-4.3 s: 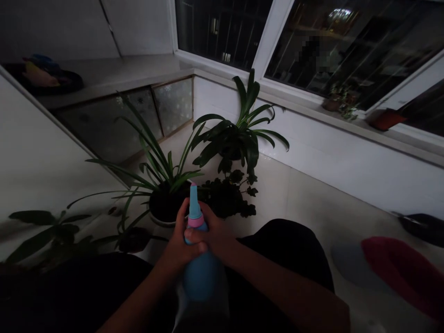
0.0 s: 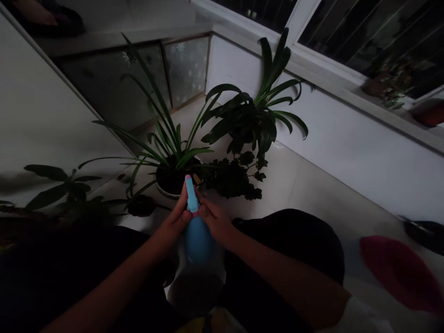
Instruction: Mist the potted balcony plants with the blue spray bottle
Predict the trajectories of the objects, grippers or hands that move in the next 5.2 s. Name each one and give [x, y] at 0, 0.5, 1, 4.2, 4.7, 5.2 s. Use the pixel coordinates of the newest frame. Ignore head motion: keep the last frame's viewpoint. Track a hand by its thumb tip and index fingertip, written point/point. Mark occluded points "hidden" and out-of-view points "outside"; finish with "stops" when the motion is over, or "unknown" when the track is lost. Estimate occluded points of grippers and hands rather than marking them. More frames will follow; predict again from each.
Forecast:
blue spray bottle with pink collar: [196, 227] [198, 230] [195, 228] [202, 235] stops
left hand: [189, 209]/[188, 186] [212, 240]/[195, 185] [206, 222]/[187, 175] [210, 236]/[208, 227] stops
right hand: [198, 205]/[186, 207] [204, 207]/[194, 188] [198, 230]/[188, 176] [188, 223]/[188, 215] stops

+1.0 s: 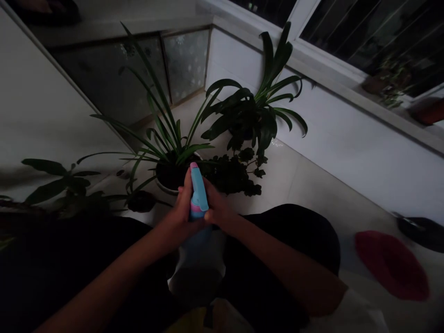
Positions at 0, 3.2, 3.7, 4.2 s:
blue spray bottle with pink collar: [198, 220] [203, 229] stops
left hand: [208, 215]/[189, 169] [211, 230]/[209, 221] stops
right hand: [202, 221]/[190, 170] [189, 217]/[189, 210] stops

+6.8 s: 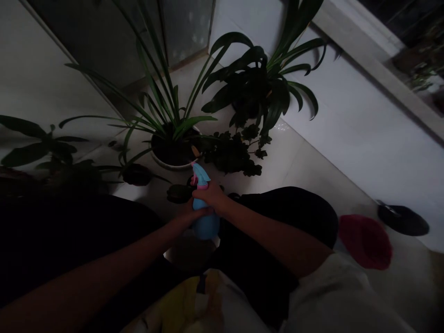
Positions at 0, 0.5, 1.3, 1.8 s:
blue spray bottle with pink collar: [204, 204] [213, 207] stops
left hand: [213, 207]/[208, 195] [223, 206]/[218, 197] [224, 208]/[221, 196] unknown
right hand: [194, 193]/[191, 183] [203, 193]/[201, 183] stops

